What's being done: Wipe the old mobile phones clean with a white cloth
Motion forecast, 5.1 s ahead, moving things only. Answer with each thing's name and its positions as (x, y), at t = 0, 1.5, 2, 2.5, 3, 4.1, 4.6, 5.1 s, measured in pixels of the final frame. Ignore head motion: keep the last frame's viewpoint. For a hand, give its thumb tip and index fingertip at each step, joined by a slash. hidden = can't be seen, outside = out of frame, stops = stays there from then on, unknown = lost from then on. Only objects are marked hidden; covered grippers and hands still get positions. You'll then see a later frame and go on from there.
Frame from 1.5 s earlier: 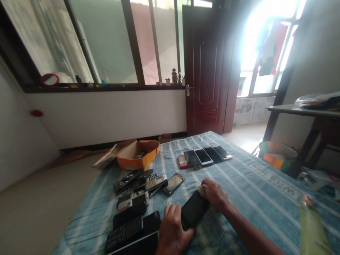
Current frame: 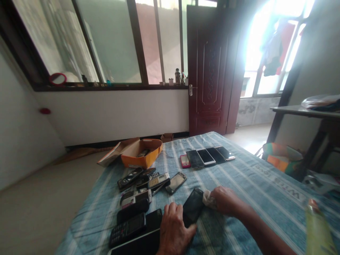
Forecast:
black smartphone: (192, 208) (192, 218) stops
white cloth: (208, 199) (197, 206) (196, 209) (187, 208) (190, 205) (190, 211) stops
left hand: (190, 225)/(186, 217) (193, 207)/(194, 203) (194, 213)/(193, 203) (185, 209)/(185, 204) (184, 207)/(184, 199) (185, 204)/(183, 201) (191, 207)/(189, 210) (192, 209)/(192, 208)
right hand: (217, 205)/(217, 208) (191, 203)/(191, 204) (191, 207)/(191, 206) (191, 216)/(188, 211) (193, 199)/(190, 205) (190, 213)/(189, 211) (190, 217)/(189, 212) (192, 214)/(191, 210)

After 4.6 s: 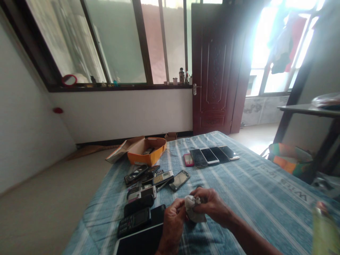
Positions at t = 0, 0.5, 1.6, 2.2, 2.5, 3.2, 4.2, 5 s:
black smartphone: (194, 210) (194, 210) (198, 205) (196, 204) (195, 206) (192, 206) (193, 203) (196, 200)
white cloth: (194, 208) (195, 208) (213, 185) (205, 190) (199, 187) (193, 202) (200, 192) (199, 197)
left hand: (194, 203)/(192, 205) (195, 205)/(195, 204) (192, 224)/(187, 199) (194, 222)/(190, 201) (193, 224)/(192, 205) (198, 220)/(189, 198) (191, 214)/(190, 194) (193, 211)/(190, 196)
right hand: (193, 212)/(192, 207) (194, 210)/(194, 205) (217, 183)/(214, 186) (213, 193)/(208, 194) (207, 188)/(200, 189) (194, 210)/(193, 215) (204, 196)/(201, 200) (202, 204)/(200, 206)

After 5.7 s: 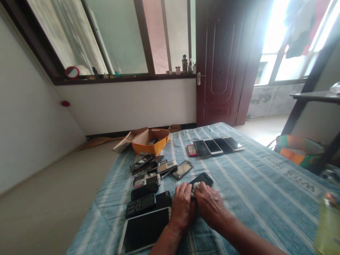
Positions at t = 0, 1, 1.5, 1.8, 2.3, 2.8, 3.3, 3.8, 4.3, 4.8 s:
black smartphone: (200, 185) (200, 184) (198, 186) (200, 183) (200, 182) (195, 191) (196, 189) (200, 185) (196, 189) (201, 184)
white cloth: (195, 188) (195, 187) (200, 183) (194, 187) (194, 185) (194, 183) (194, 181) (197, 179) (199, 176) (196, 183)
left hand: (195, 198)/(194, 187) (196, 197)/(195, 190) (195, 198)/(194, 189) (194, 195)/(196, 190) (192, 196)/(195, 185) (196, 196)/(193, 182) (195, 198)/(192, 180) (193, 199)/(192, 181) stops
right hand: (201, 196)/(196, 198) (197, 197)/(193, 199) (205, 190)/(201, 192) (195, 199)/(192, 200) (192, 197)/(190, 197) (195, 187)/(194, 186) (192, 190)/(190, 190) (190, 194)/(187, 190) (201, 182)/(199, 184) (195, 193)/(193, 190)

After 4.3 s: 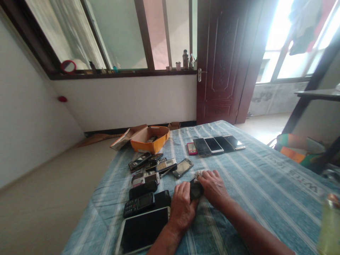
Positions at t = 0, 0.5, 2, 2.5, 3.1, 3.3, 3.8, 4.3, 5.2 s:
black smartphone: (196, 188) (200, 184) (198, 183) (199, 183) (199, 183) (200, 182) (200, 182) (200, 184) (200, 186)
white cloth: (199, 175) (196, 182) (196, 187) (189, 191) (189, 192) (188, 192) (190, 191) (190, 192) (192, 194)
left hand: (194, 198)/(192, 184) (194, 196)/(191, 183) (190, 200)/(192, 181) (189, 201)/(192, 180) (193, 206)/(191, 181) stops
right hand: (201, 181)/(198, 183) (195, 192)/(192, 189) (201, 193)/(197, 196) (194, 200)/(191, 205) (192, 201)/(192, 203) (191, 200)/(191, 203) (193, 198)/(194, 201) (191, 200)/(192, 204) (196, 198)/(199, 204)

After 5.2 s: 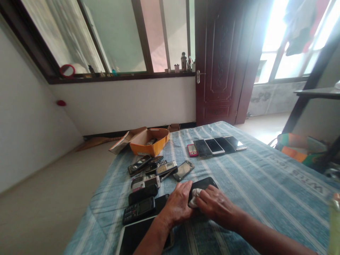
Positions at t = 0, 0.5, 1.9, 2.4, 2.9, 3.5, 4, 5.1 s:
white cloth: (194, 197) (194, 195) (193, 199) (193, 197) (200, 192) (202, 189) (211, 180) (213, 176)
left hand: (196, 211)/(194, 183) (194, 209)/(195, 183) (189, 201)/(193, 181) (190, 198)/(194, 190) (194, 201)/(192, 193) (194, 200)/(193, 189) (194, 200)/(193, 186) (192, 202)/(193, 183)
right hand: (199, 201)/(201, 208) (194, 204)/(199, 210) (198, 204)/(200, 208) (198, 203)/(200, 206) (209, 196)/(212, 202) (207, 192)/(211, 200) (215, 183)/(215, 188) (218, 181)/(218, 184)

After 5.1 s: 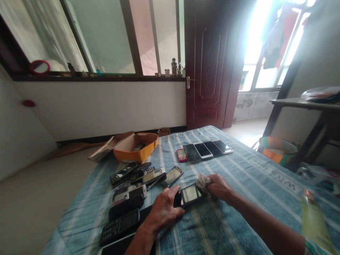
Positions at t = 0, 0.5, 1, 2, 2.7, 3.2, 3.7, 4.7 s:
black smartphone: (189, 195) (189, 192) (187, 191) (188, 187) (187, 185) (183, 187) (186, 183) (180, 183)
white cloth: (202, 183) (197, 174) (199, 175) (182, 188) (180, 187) (187, 177) (199, 174) (193, 174)
left hand: (181, 213)/(182, 192) (181, 209)/(178, 185) (182, 205)/(179, 186) (181, 193)/(182, 194) (179, 191)/(181, 192) (179, 190)/(181, 185) (178, 191)/(180, 185) (178, 190)/(180, 181)
right hand: (208, 188)/(207, 191) (200, 178)/(199, 180) (202, 179)/(205, 179) (187, 199)/(180, 192) (187, 197)/(178, 191) (192, 187)/(186, 178) (204, 179)/(200, 178) (197, 183)/(196, 184)

